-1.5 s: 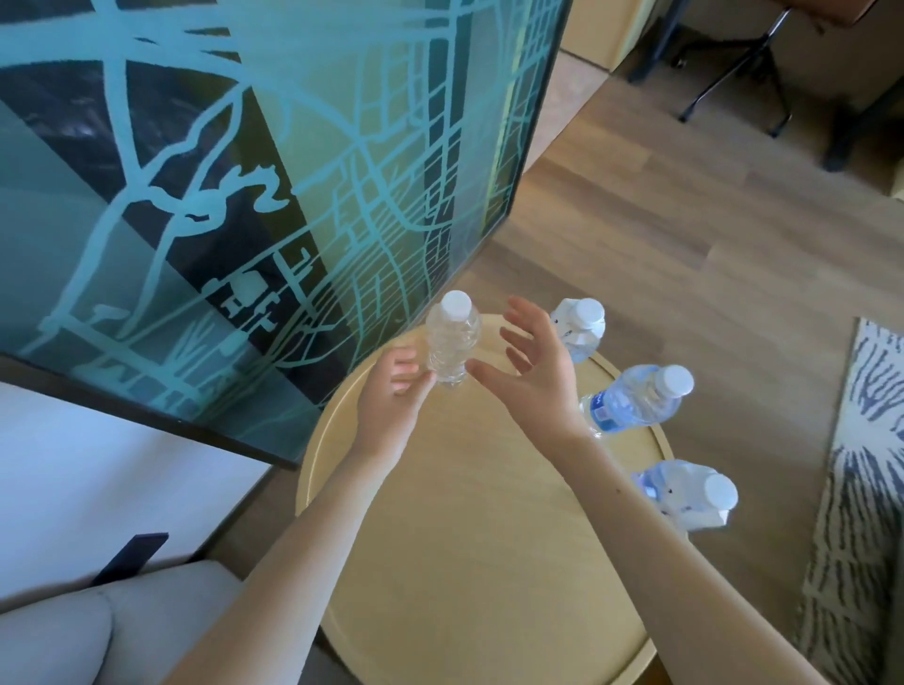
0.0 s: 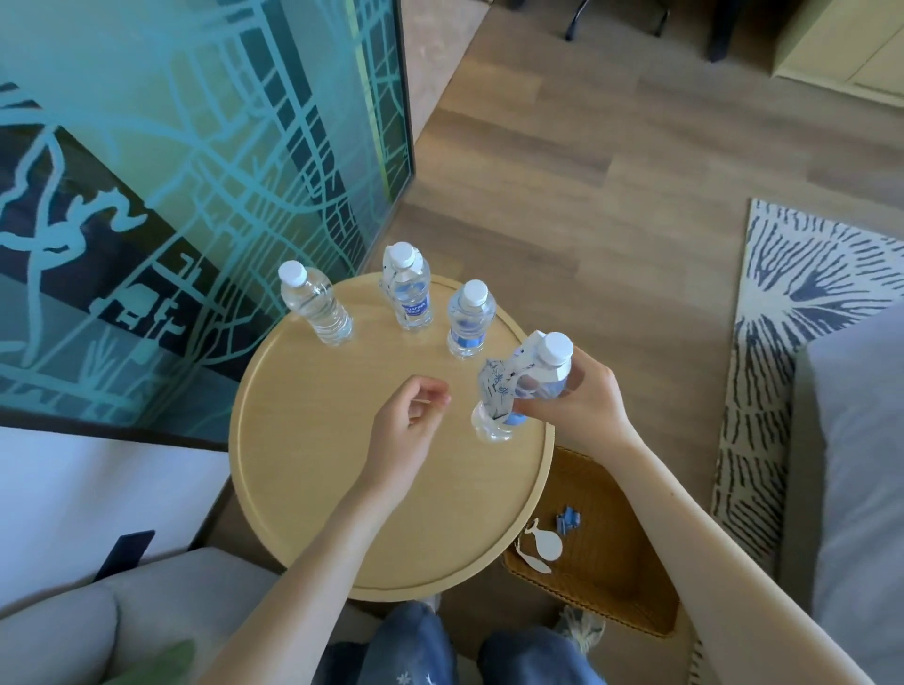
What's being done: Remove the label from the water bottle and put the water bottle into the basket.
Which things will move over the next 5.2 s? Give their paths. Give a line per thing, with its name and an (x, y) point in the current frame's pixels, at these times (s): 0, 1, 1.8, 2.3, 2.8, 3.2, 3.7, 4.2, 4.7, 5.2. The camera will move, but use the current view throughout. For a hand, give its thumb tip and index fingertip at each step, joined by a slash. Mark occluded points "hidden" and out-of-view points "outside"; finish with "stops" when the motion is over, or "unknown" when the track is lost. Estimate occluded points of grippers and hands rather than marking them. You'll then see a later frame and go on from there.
clear water bottle with white cap: (520, 387) outside outside outside outside (694, 470) (508, 411) (504, 426) (814, 395) hidden
white paper neck tag: (506, 376) hidden hidden hidden hidden (470, 553) (395, 496) (422, 509) stops
blue plastic bottle label: (511, 407) (877, 582) outside outside (888, 586) (628, 452) (505, 418) (504, 435) (695, 384) outside
right hand: (509, 404)/(529, 363) outside outside outside outside (693, 446)/(715, 404) (515, 393)/(523, 359) (514, 408)/(522, 370) outside/(837, 258) unknown

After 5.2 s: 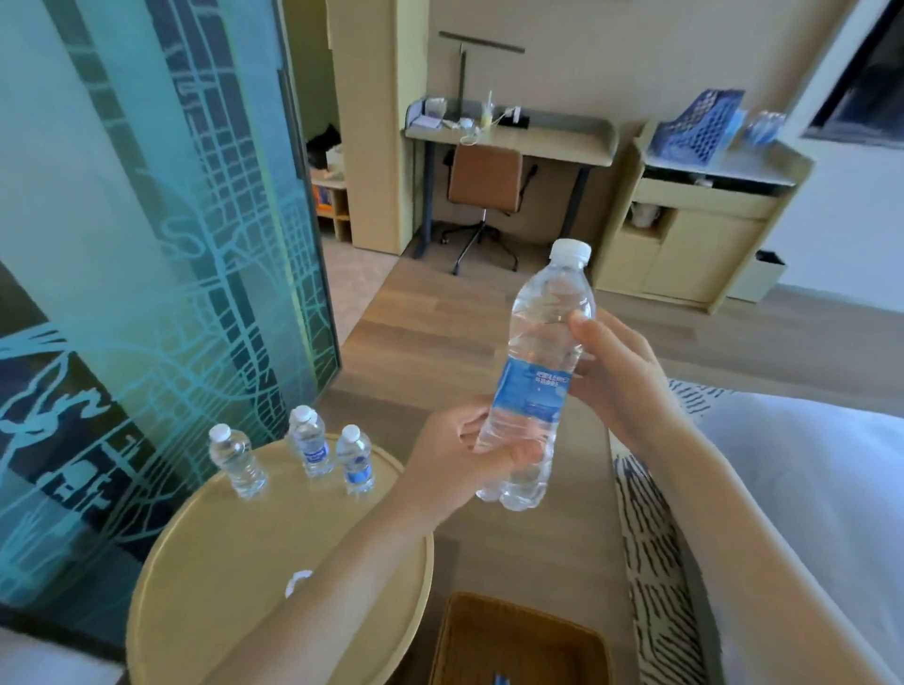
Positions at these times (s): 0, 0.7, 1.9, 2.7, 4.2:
clear water bottle with white cap: (538, 379) (596, 403) (571, 404) (555, 383) (557, 347)
blue plastic bottle label: (531, 390) (587, 419) (559, 418) (539, 403) (538, 387)
left hand: (540, 447)/(537, 415) (557, 420)/(557, 406) (494, 405)/(493, 404) (539, 493)/(502, 447) (562, 475)/(527, 423)
right hand: (567, 318)/(539, 309) (629, 350)/(609, 326) (616, 347)/(577, 334) (590, 331)/(567, 324) (577, 334)/(538, 326)

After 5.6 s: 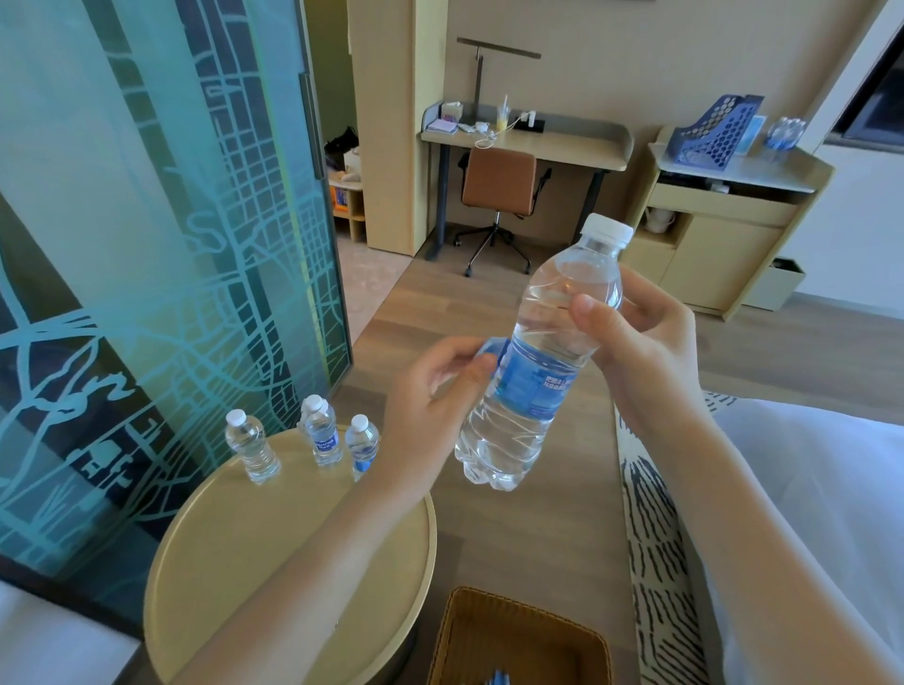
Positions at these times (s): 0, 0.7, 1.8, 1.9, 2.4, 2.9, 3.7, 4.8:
clear water bottle with white cap: (545, 359) (549, 380) (562, 375) (558, 370) (552, 351) (556, 334) (534, 314) (513, 300)
blue plastic bottle label: (531, 379) (537, 400) (538, 392) (532, 387) (523, 378) (529, 362) (528, 332) (520, 316)
left hand: (491, 356)/(504, 348) (495, 349)/(508, 349) (506, 435)/(518, 392) (524, 470)/(515, 391) (543, 466)/(506, 384) (545, 451)/(510, 365) (517, 418)/(516, 358) (501, 387)/(499, 341)
right hand: (577, 294)/(569, 268) (610, 281)/(550, 282) (620, 296)/(569, 288) (615, 294)/(566, 287) (594, 281)/(559, 275) (617, 275)/(558, 262) (593, 282)/(548, 273) (556, 321)/(559, 300)

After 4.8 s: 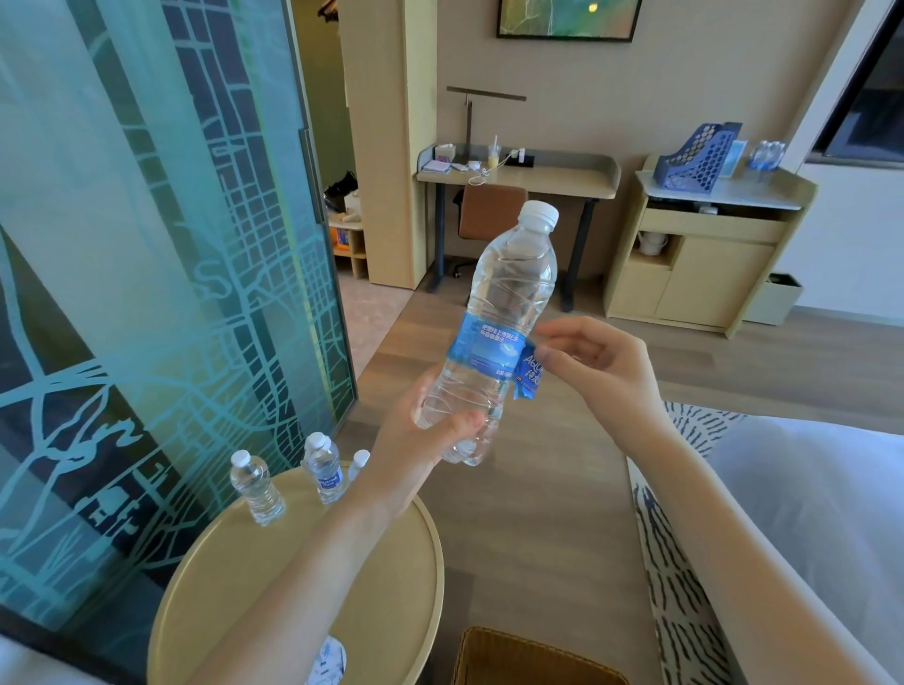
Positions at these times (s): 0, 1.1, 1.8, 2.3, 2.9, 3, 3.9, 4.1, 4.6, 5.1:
clear water bottle with white cap: (494, 335) (436, 351) (404, 381) (289, 443) (190, 506) (192, 512) (338, 494) (371, 498) (404, 502) (404, 507)
blue plastic bottle label: (494, 352) (496, 391) (511, 399) (386, 513) (322, 616) (334, 630) stops
left hand: (486, 417)/(484, 373) (443, 424)/(428, 382) (420, 452)/(401, 418) (321, 517)/(300, 473) (222, 576)/(211, 550) (224, 583)/(213, 558) (366, 564)/(363, 534) (405, 557)/(393, 527) (420, 546)/(409, 510) (423, 544)/(409, 523)
right hand: (537, 352)/(538, 332) (515, 379)/(523, 386) (510, 378)/(520, 388) (394, 504)/(396, 509) (333, 609)/(328, 607) (344, 623)/(341, 623) (420, 563)/(432, 544) (439, 561)/(450, 538) (448, 573)/(458, 555) (449, 567)/(458, 549)

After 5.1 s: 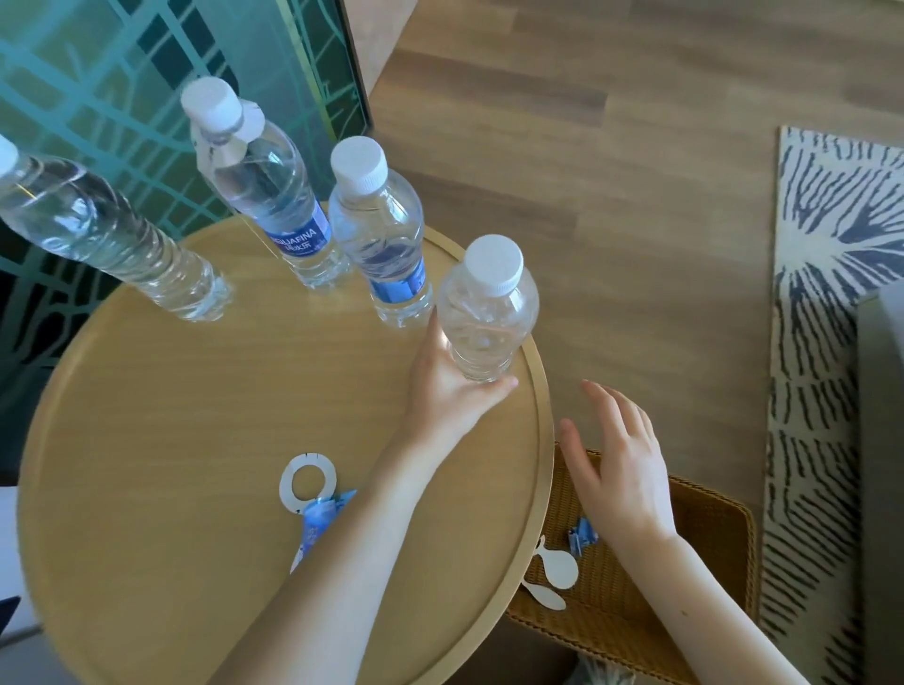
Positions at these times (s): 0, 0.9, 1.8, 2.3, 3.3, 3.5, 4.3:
left hand: (516, 380)/(481, 335) (424, 287)/(376, 245) unknown
right hand: (566, 422)/(583, 387) (524, 441)/(541, 400) unknown

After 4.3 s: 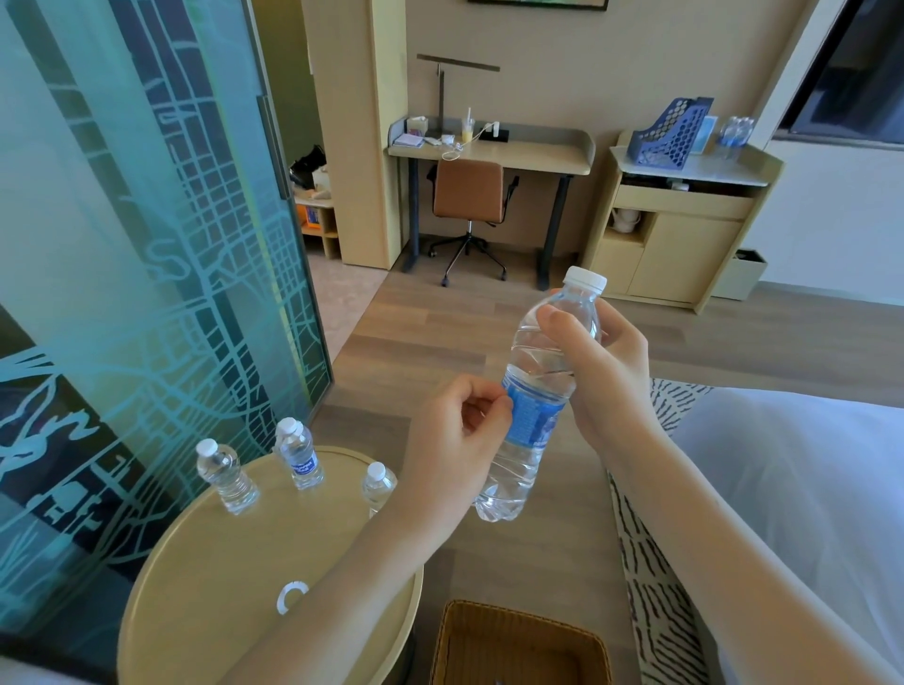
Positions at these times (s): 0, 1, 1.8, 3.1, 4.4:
clear water bottle with white cap: (538, 395) (527, 394) (537, 377) (538, 371) (489, 345)
blue plastic bottle label: (530, 414) (517, 407) (518, 405) (524, 389) (483, 363)
left hand: (501, 401)/(511, 402) (523, 431)/(506, 423) (555, 440)/(530, 442) (530, 465)/(507, 405) (505, 426)/(468, 388)
right hand: (543, 316)/(541, 310) (540, 315)/(539, 317) (538, 308)/(546, 326) (558, 286)/(558, 291) (486, 365)/(528, 366)

